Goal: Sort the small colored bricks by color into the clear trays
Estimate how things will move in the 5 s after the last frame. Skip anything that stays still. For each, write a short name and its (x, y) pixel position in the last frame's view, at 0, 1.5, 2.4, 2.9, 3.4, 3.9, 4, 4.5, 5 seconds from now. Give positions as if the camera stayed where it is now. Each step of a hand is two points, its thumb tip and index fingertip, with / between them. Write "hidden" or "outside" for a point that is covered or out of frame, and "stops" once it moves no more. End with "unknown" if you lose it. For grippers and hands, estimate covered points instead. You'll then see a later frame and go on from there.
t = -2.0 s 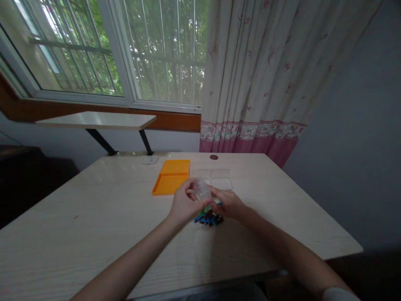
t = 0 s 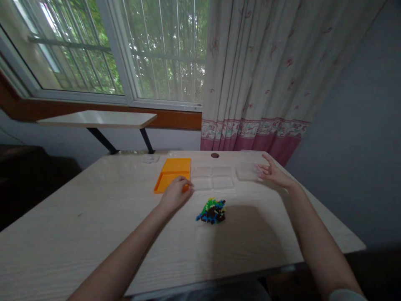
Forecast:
clear hinged plastic box: (251, 171) (238, 176) stops
small clear hinged plastic box: (151, 159) (151, 159) (151, 162) (143, 171) (167, 159) (213, 193) (212, 196) (209, 199) (219, 206)
left hand: (191, 188)/(192, 187) (178, 181)/(176, 179) (150, 168)/(150, 161) (144, 175)/(138, 172) (168, 164)/(163, 157) (209, 203)/(203, 187) (209, 205)/(203, 190) (211, 204)/(205, 190) (214, 222)/(210, 191)
right hand: (260, 176)/(263, 155) (248, 184)/(249, 166) (248, 177)/(251, 165) (249, 176)/(248, 168) (249, 164)/(247, 160) (213, 204)/(208, 189) (213, 206)/(207, 191) (217, 200)/(209, 193) (219, 184)/(217, 189)

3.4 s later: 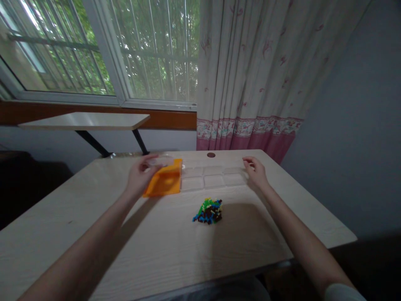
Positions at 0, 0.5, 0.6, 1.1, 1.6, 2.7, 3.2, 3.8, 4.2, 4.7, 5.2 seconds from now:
small clear hinged plastic box: (160, 161) (207, 194) (207, 197) (204, 200) (214, 207) (254, 162) (255, 175) (250, 175) (250, 175) (247, 174) (247, 174)
left hand: (162, 166)/(157, 159) (204, 204)/(199, 188) (205, 206)/(198, 191) (207, 205)/(201, 190) (210, 222)/(205, 191) (181, 191)/(183, 187) (179, 191)/(180, 188) (179, 191)/(181, 188) (179, 191)/(181, 188) (177, 192)/(180, 189) (181, 191)/(182, 188)
right hand: (244, 163)/(242, 159) (208, 205)/(203, 190) (208, 207)/(202, 192) (212, 200)/(205, 194) (215, 184)/(213, 189) (259, 163)/(256, 163) (262, 174)/(262, 179) (257, 175)/(256, 175) (256, 175)/(256, 176) (255, 175)/(254, 176) (260, 167)/(259, 168)

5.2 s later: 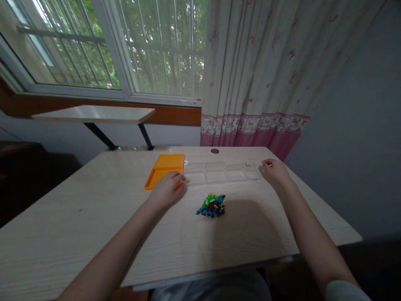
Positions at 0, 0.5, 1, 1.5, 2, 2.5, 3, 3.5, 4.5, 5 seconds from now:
small pale yellow brick: hidden hidden hidden hidden hidden (220, 202) (211, 201) (210, 201) (197, 188) (183, 177)
left hand: (184, 184)/(186, 182) (194, 198)/(194, 200) (197, 197)/(200, 197) (197, 201)/(203, 199) (197, 200)/(200, 202) (198, 200)/(201, 202) (210, 203)/(210, 204) (209, 202)/(209, 204) (195, 188)/(196, 188) (182, 180)/(182, 179)
right hand: (263, 164)/(262, 165) (231, 188)/(226, 188) (224, 200)/(220, 198) (225, 199)/(223, 200) (225, 209)/(222, 207) (223, 202)/(222, 203) (214, 203)/(215, 202) (213, 203)/(214, 201) (219, 197)/(218, 197) (224, 197)/(222, 197)

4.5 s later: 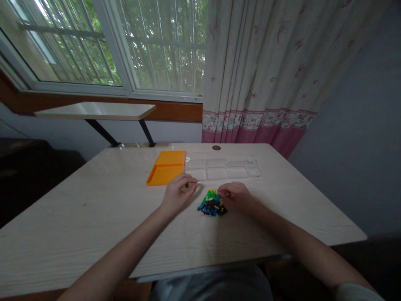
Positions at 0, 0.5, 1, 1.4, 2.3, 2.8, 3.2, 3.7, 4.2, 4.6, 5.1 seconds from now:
small pale yellow brick: (199, 184) (184, 173) (182, 172) (165, 172) (167, 175) stops
small brown brick: hidden hidden hidden hidden hidden (221, 209) (213, 205) (212, 202) (212, 198) (197, 181) (196, 180)
left hand: (197, 185)/(197, 185) (183, 176)/(183, 175) (180, 175)/(180, 174) (164, 172)/(161, 171) (203, 200)/(205, 201) (202, 201)/(205, 203) (212, 208)/(213, 204) (209, 205)/(211, 202) (208, 201)/(209, 199) (194, 186)/(195, 183) (193, 185)/(193, 181)
right hand: (220, 194)/(219, 193) (226, 194)/(224, 194) (226, 194)/(224, 194) (225, 195)/(223, 194) (228, 222)/(227, 213) (224, 214)/(223, 209) (217, 207)/(215, 203) (217, 205)/(213, 200) (219, 201)/(216, 197) (225, 198)/(222, 198) (225, 200)/(222, 200)

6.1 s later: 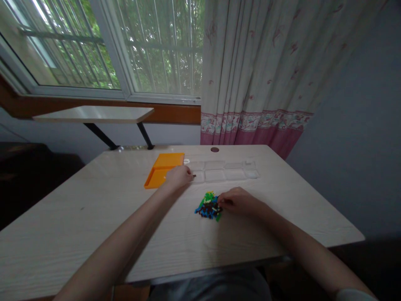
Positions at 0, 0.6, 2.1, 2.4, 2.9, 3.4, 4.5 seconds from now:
small blue brick: hidden hidden (212, 197) (211, 196) (212, 196) (232, 176) (216, 174)
left hand: (193, 177)/(190, 175) (199, 199)/(199, 201) (209, 202)/(209, 199) (208, 200)/(209, 197) (208, 201)/(209, 196) (200, 198)/(200, 198) (200, 199)/(200, 202)
right hand: (223, 204)/(220, 206) (220, 202)/(215, 199) (214, 198)/(214, 197) (213, 200)/(213, 196) (215, 199)/(214, 196) (233, 180)/(231, 176) (218, 174)/(217, 173)

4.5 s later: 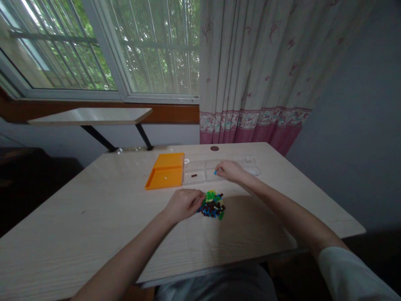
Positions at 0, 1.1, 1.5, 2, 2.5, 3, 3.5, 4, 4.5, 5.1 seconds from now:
small green brick: (221, 216) (221, 216) (224, 217) (215, 206) (213, 200) (233, 172) stops
left hand: (202, 199)/(201, 201) (202, 199)/(202, 200) (205, 203)/(205, 204) (212, 209)/(212, 205) (209, 204)/(210, 202) (198, 194)/(200, 193) (199, 196)/(201, 196) (199, 196)/(201, 196) (202, 195)/(208, 191) (203, 197)/(211, 193)
right hand: (218, 173)/(217, 172) (228, 220)/(224, 217) (228, 219)/(225, 216) (219, 209)/(217, 205) (218, 204)/(217, 200) (237, 176)/(235, 172) (238, 174)/(236, 171) (239, 170)/(238, 169) (216, 190)/(212, 190) (216, 193)/(214, 193)

